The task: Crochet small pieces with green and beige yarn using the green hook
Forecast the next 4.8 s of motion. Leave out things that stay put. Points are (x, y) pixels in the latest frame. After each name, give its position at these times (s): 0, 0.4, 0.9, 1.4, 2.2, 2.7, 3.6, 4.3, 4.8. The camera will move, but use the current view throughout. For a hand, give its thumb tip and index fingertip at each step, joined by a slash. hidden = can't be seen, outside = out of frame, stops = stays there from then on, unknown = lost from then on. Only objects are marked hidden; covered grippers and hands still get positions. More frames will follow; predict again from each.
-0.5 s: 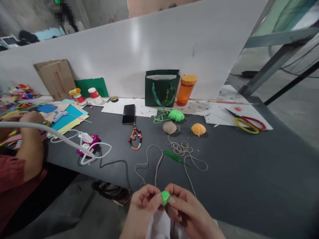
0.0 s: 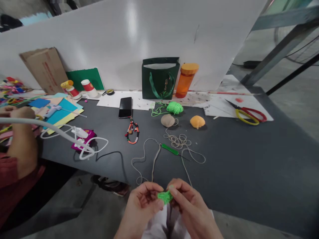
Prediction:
small green crocheted piece: (165, 197) (163, 195) (159, 191) (156, 199) (155, 202) (151, 197) (154, 195) (146, 190) (139, 183)
left hand: (167, 201)/(161, 191) (162, 197)/(157, 177) (158, 191)/(153, 181) (154, 206)/(144, 192) (158, 207)/(150, 174) (151, 197)/(141, 175) (153, 193)/(145, 177) (145, 189)/(138, 177) (137, 182)/(131, 173)

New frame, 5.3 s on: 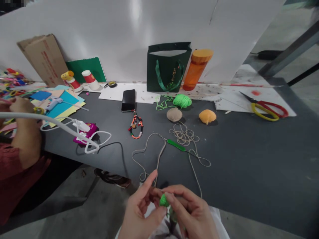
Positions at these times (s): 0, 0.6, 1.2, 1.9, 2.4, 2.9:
small green crocheted piece: (164, 200) (165, 196) (168, 200) (183, 187) (223, 134) (234, 130)
left hand: (167, 205)/(154, 171) (162, 197)/(151, 169) (163, 196)/(155, 172) (154, 208)/(150, 175) unknown
right hand: (164, 191)/(162, 195) (169, 189)/(172, 200) (170, 189)/(171, 202) (184, 185)/(188, 197) (226, 130)/(227, 139) (205, 139)/(202, 140)

